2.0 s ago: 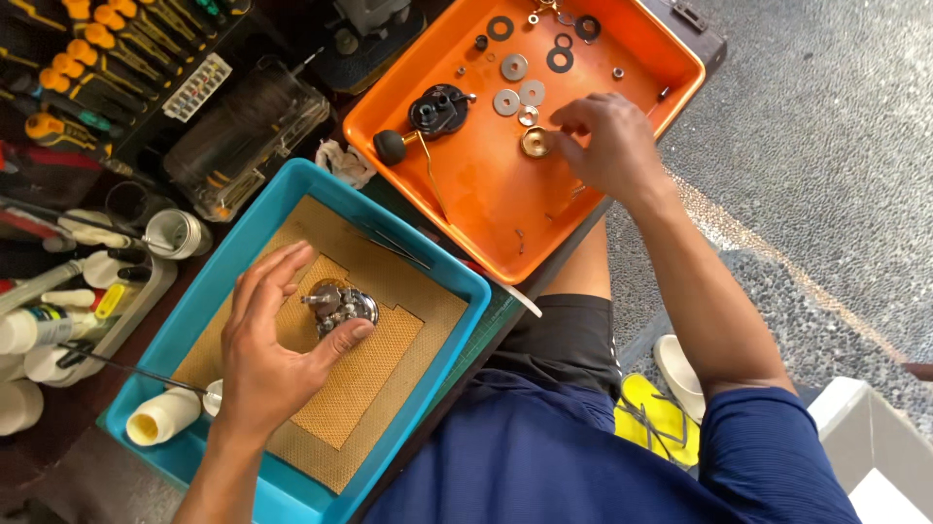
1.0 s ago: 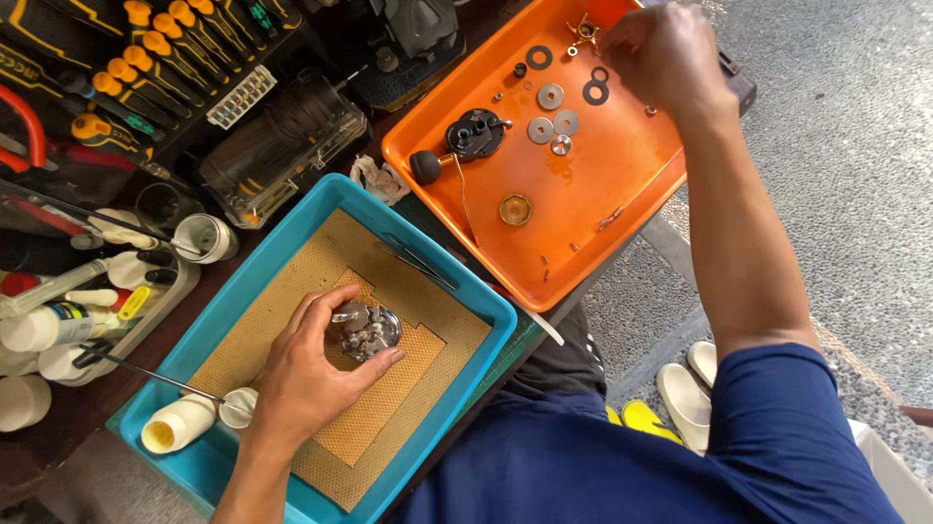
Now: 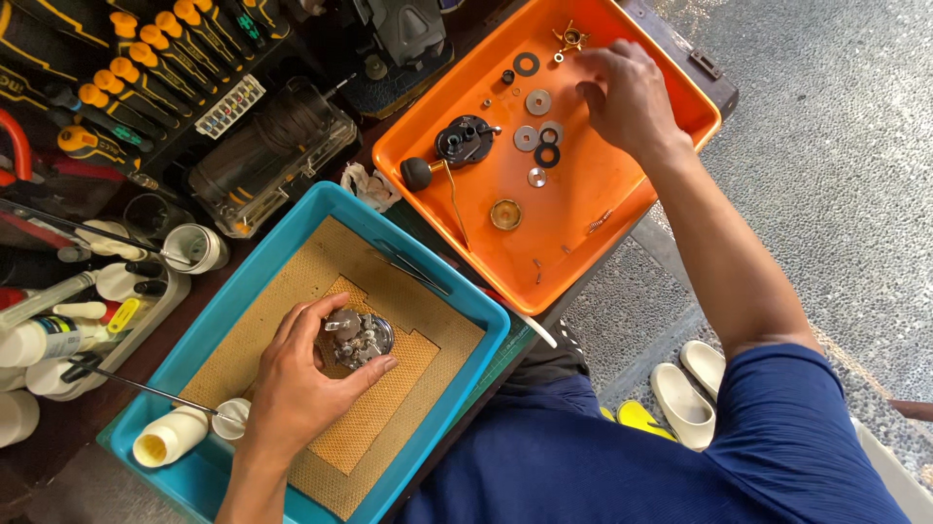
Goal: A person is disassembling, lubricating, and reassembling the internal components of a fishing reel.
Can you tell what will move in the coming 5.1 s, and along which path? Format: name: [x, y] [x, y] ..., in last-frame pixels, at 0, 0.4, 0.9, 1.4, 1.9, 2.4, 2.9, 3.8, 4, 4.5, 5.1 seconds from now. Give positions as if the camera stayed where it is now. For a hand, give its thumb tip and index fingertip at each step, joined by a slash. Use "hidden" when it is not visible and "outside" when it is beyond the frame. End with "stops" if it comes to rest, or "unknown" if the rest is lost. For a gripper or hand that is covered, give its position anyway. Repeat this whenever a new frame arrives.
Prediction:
thin black ring washer: [548, 137] [548, 137] [548, 137] [550, 135] [550, 139] [551, 139] [516, 154] [329, 312] [340, 311] [363, 307] [363, 307]
gold star drag wheel: [571, 38] [570, 43] [553, 72] [550, 80] stops
round metal reel body: [360, 338] [360, 338] [360, 338] [361, 337] [362, 338] [367, 343] [372, 341] [341, 372] [345, 381] stops
left hand: [391, 363]/[346, 297] [392, 363]/[347, 298] [390, 362]/[346, 297] [395, 362]/[347, 293] [398, 365]/[349, 296] [398, 367]/[357, 298] [400, 362]/[357, 299] [321, 432]/[276, 352] [304, 363]/[277, 323] [299, 355]/[302, 332] [377, 275]/[381, 263]
right hand: [584, 85]/[577, 58] [588, 62]/[564, 23] [568, 74]/[544, 61] [561, 129]/[541, 128] [553, 134]/[554, 128] [553, 128]/[547, 127] [521, 165]/[511, 135] [303, 342]/[290, 327] [345, 316]/[333, 302] [353, 317]/[369, 313] [501, 235]/[501, 191]

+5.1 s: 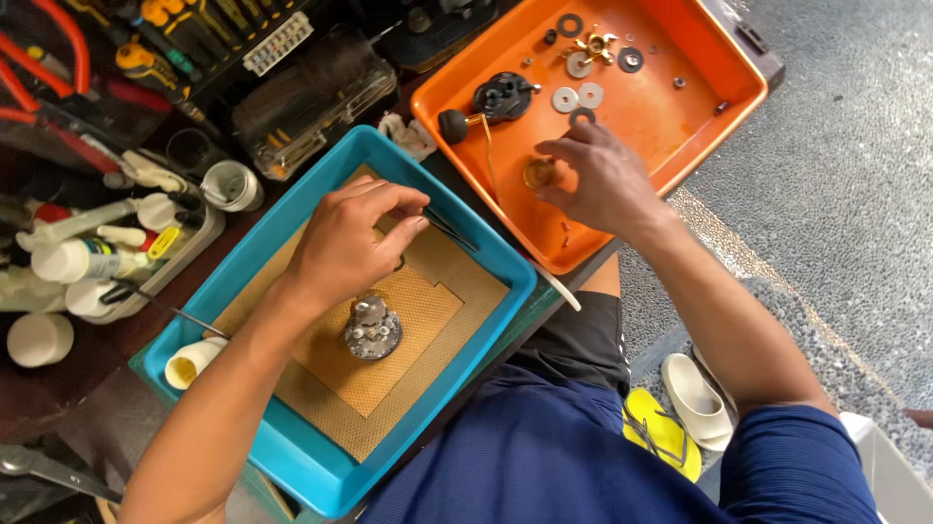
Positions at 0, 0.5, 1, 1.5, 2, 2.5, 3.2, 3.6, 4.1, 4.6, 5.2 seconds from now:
brass main gear: [538, 173] [453, 192] [232, 350] [187, 446] [194, 440] [246, 361] [308, 332] [294, 339] [279, 336] [293, 335] [314, 342]
thin black-handled brush: [172, 310] [172, 310] [172, 310] [178, 313] [168, 354] [334, 324] [390, 311] [396, 317] [376, 299] [370, 276] [354, 298]
left hand: [420, 221]/[425, 209] [437, 211]/[430, 170] [243, 364]/[216, 330] [181, 476]/[142, 442] [163, 484]/[143, 440] [205, 405]/[199, 348] [269, 367]/[273, 314] [257, 373]/[258, 316] [252, 372]/[237, 316] [261, 368]/[252, 320] [264, 359]/[303, 320]
right hand: [539, 198]/[542, 153] [456, 206]/[439, 166] [258, 362]/[186, 335] [173, 351]/[184, 340] [140, 385]/[124, 385] [253, 371]/[239, 379] [312, 341]/[299, 351] [325, 348]/[311, 359] [314, 331]/[312, 330] [317, 309]/[323, 306] [311, 330]/[311, 330]

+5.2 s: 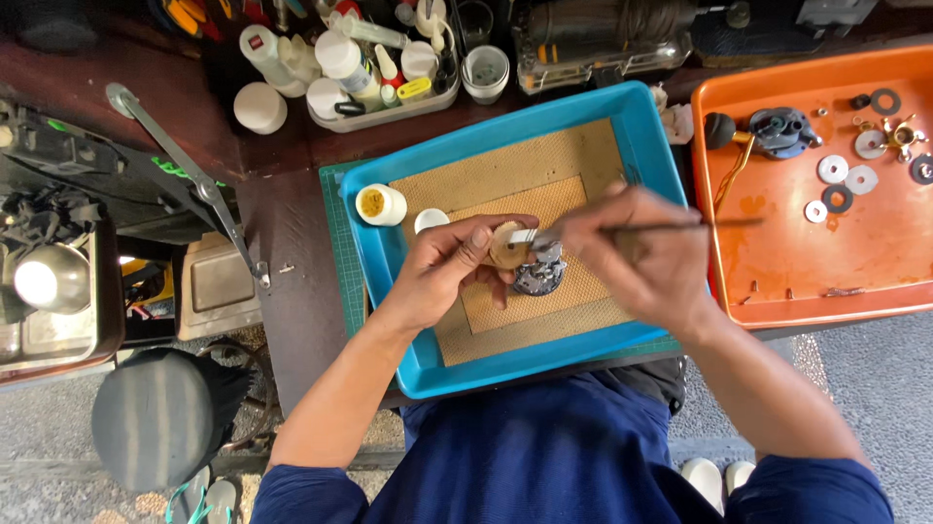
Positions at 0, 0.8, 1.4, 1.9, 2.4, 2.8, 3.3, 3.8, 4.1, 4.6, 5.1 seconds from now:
brass main gear: [510, 245] [382, 274] [414, 247] [425, 235] [553, 177] [557, 183] [565, 188] [553, 187] stops
small shiny silver washer: [815, 211] [815, 211] [815, 211] [815, 211] [815, 211] [819, 214] [821, 202] [604, 193] [563, 175] [541, 155] [558, 158]
thin black-handled brush: [639, 229] [346, 147] [391, 151] stops
left hand: [491, 232]/[529, 220] [371, 287]/[376, 247] [412, 250]/[417, 226] [423, 244]/[420, 212] [554, 194]/[557, 161] [547, 194]/[571, 164] [550, 209]/[584, 165] [544, 206]/[560, 166] [560, 179]/[559, 177] [535, 156]/[539, 150] [547, 166]/[553, 162]
right hand: [566, 233]/[566, 233] [345, 187]/[360, 176] [400, 185]/[422, 182] [524, 142]/[530, 136] [845, 195]/[851, 185] [820, 221]/[822, 205] [816, 205]/[827, 193] [612, 190]/[604, 183] [569, 162]/[569, 164] [577, 228]/[580, 210] [581, 212]/[583, 207]

